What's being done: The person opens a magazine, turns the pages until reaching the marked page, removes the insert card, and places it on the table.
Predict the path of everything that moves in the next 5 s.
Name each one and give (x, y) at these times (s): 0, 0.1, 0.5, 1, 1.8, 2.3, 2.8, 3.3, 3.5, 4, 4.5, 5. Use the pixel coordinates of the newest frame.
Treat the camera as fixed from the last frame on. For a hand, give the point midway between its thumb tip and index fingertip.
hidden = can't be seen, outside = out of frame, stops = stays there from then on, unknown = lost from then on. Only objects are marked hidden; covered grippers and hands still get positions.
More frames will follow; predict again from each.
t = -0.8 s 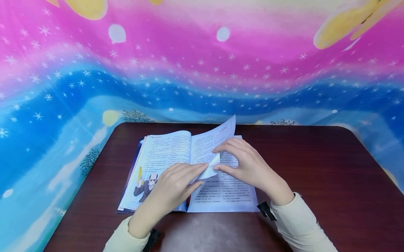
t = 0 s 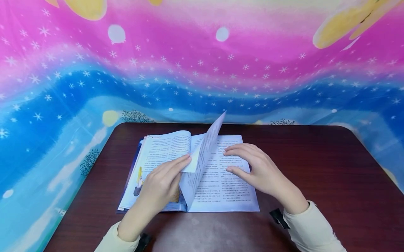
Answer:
left hand: (188, 166) (184, 167) (166, 167) (148, 172) (136, 187) (134, 189) (139, 193) (143, 195) (142, 195) (142, 196) (145, 192) (187, 176)
right hand: (228, 163) (229, 165) (238, 174) (244, 184) (251, 193) (252, 196) (252, 197) (249, 189) (247, 184) (240, 173) (229, 164) (220, 162)

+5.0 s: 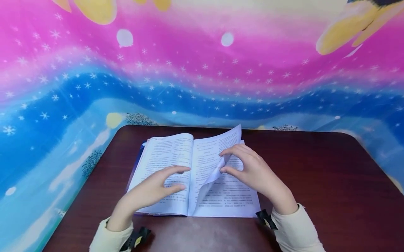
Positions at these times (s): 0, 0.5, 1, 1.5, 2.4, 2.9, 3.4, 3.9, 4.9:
left hand: (190, 179) (214, 175) (204, 167) (182, 160) (142, 177) (140, 190) (138, 198) (135, 200) (138, 193)
right hand: (222, 165) (215, 166) (223, 158) (230, 157) (245, 171) (252, 181) (252, 190) (252, 201) (251, 198)

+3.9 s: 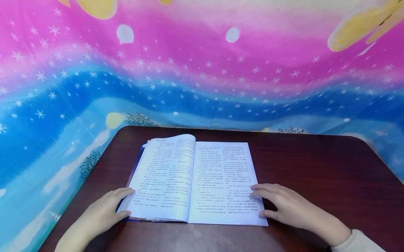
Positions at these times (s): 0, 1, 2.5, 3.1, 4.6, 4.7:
left hand: (133, 204) (136, 196) (214, 184) (218, 181) (151, 176) (145, 178)
right hand: (258, 207) (256, 204) (230, 175) (223, 175) (258, 186) (261, 191)

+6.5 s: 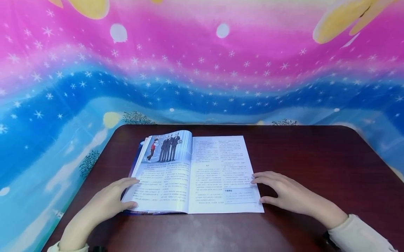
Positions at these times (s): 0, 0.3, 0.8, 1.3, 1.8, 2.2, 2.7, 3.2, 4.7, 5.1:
right hand: (258, 194) (257, 196) (254, 195) (250, 185) (244, 176) (236, 169) (225, 165) (218, 163) (234, 162) (241, 169)

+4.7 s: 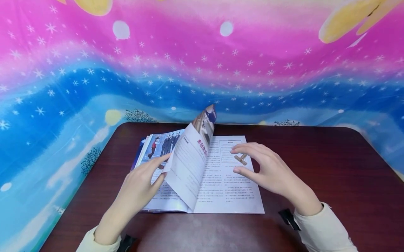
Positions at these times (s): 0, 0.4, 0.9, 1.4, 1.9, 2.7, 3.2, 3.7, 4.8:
left hand: (169, 165) (150, 168) (140, 176) (139, 187) (141, 188) (145, 191) stops
right hand: (235, 162) (242, 170) (251, 178) (255, 187) (257, 193) (256, 194) (253, 189) (246, 178) (221, 161)

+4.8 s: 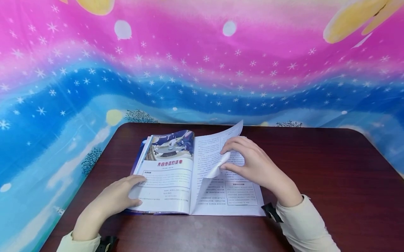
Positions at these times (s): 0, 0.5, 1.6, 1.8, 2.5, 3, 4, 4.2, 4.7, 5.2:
left hand: (145, 192) (174, 180) (182, 166) (174, 165) (149, 170) (144, 178) (135, 192) (134, 193) (134, 195) (140, 194)
right hand: (223, 162) (206, 160) (208, 155) (210, 153) (225, 157) (239, 168) (253, 192) (255, 196) stops

